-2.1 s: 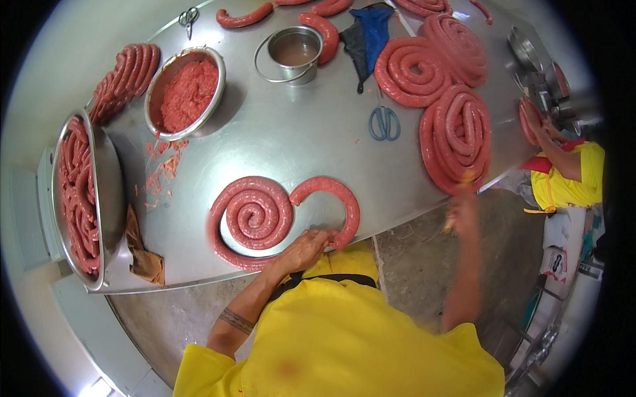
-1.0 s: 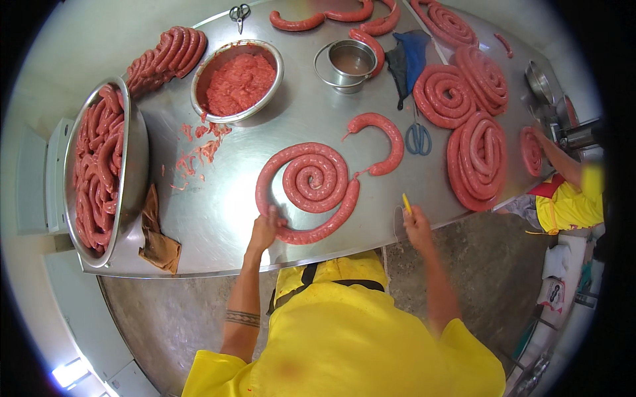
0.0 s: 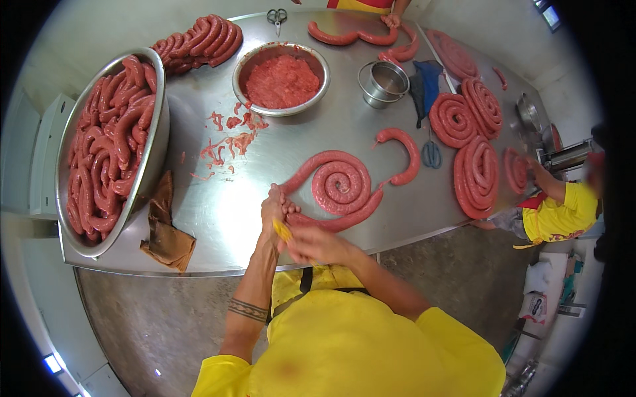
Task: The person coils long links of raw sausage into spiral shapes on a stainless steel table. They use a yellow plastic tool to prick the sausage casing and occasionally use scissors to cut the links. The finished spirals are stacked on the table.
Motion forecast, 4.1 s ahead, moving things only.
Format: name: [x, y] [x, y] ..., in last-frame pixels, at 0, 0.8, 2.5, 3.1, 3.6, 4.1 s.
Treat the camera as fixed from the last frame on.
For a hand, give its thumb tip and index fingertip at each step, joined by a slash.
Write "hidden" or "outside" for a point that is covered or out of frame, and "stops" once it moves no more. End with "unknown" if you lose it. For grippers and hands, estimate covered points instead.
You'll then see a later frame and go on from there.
yellow plastic needle tool with twine: [285, 234] [441, 95] [244, 222] [327, 213] [248, 149] [300, 220]
long coiled raw sausage: [340, 187] [338, 185] [318, 199] [309, 203] [300, 209] [296, 209]
left hand: [275, 186]/[288, 196] [316, 203]/[315, 211] [241, 227]/[242, 227] [243, 226]/[248, 226] [242, 224]/[243, 219] [234, 229]/[240, 227]
right hand: [288, 238]/[283, 246] [447, 79]/[436, 76] [257, 222]/[245, 212] [313, 205]/[310, 201] [232, 166]/[232, 167] [286, 217]/[280, 211]

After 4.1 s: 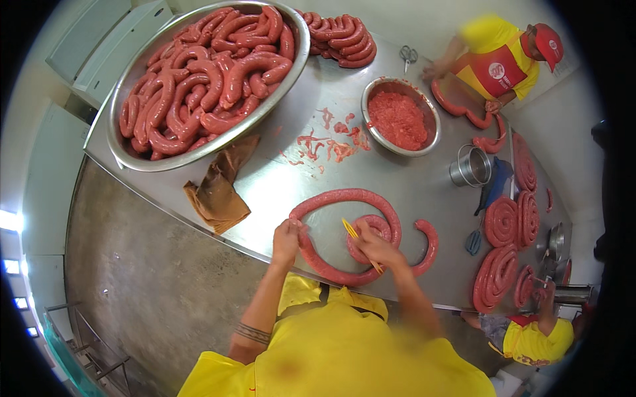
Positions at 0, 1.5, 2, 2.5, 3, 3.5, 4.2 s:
yellow plastic needle tool with twine: [362, 245] [406, 224] [427, 181] [476, 273] [419, 339] [430, 241] [453, 269]
long coiled raw sausage: [360, 234] [360, 239] [366, 229] [373, 233] [387, 241] [396, 238] [391, 242]
left hand: [295, 222]/[300, 224] [335, 273]/[339, 277] [378, 275]/[375, 264] [405, 273]/[400, 275] [408, 259]/[411, 262] [412, 246]/[410, 246] [423, 261]/[415, 262]
right hand: [351, 237]/[347, 229] [403, 225]/[403, 221] [426, 188]/[416, 187] [478, 264]/[469, 268] [423, 330]/[420, 333] [426, 247]/[428, 240] [456, 266]/[448, 267]

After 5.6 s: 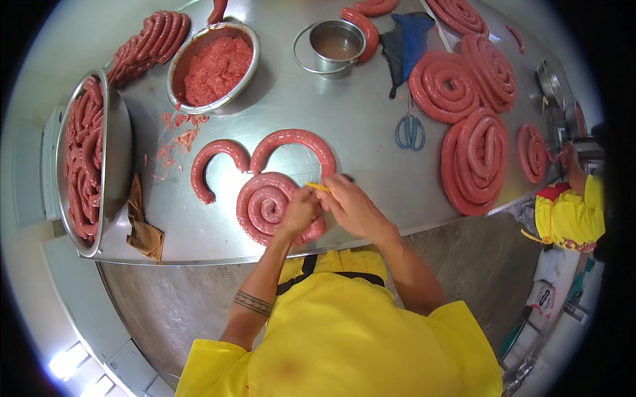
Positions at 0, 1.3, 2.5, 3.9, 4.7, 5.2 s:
yellow plastic needle tool with twine: [322, 189] [474, 224] [474, 227] [210, 178] [317, 227] [210, 186]
long coiled raw sausage: [270, 198] [273, 198] [273, 200] [277, 179] [280, 182] [263, 175]
left hand: [317, 190]/[325, 196] [332, 188]/[333, 192] [304, 232]/[306, 228] [235, 192]/[254, 197] [244, 199]/[249, 200] [230, 194]/[234, 191]
right hand: [330, 190]/[328, 185] [483, 216]/[475, 213] [480, 209]/[476, 211] [204, 173]/[202, 176] [310, 217]/[306, 209] [213, 185]/[211, 178]

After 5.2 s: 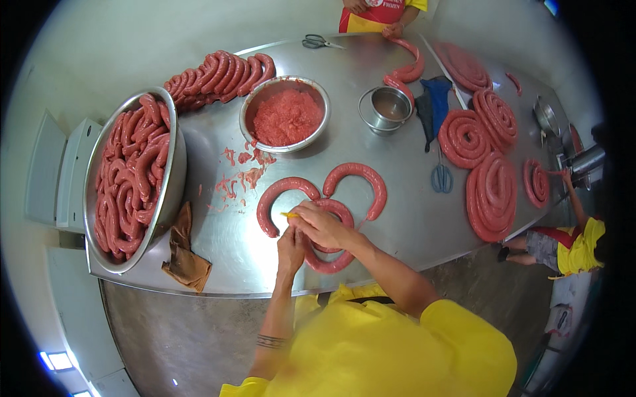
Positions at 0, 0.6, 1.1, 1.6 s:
yellow plastic needle tool with twine: [294, 215] [368, 256] [288, 214] [396, 172]
long coiled raw sausage: [328, 213] [322, 226] [306, 242] [318, 231]
left hand: [297, 229]/[299, 227] [286, 243]/[291, 243] [288, 241]/[290, 241] [300, 245]/[302, 242]
right hand: [298, 214]/[295, 208] [359, 243]/[353, 238] [287, 215]/[287, 219] [405, 161]/[396, 164]

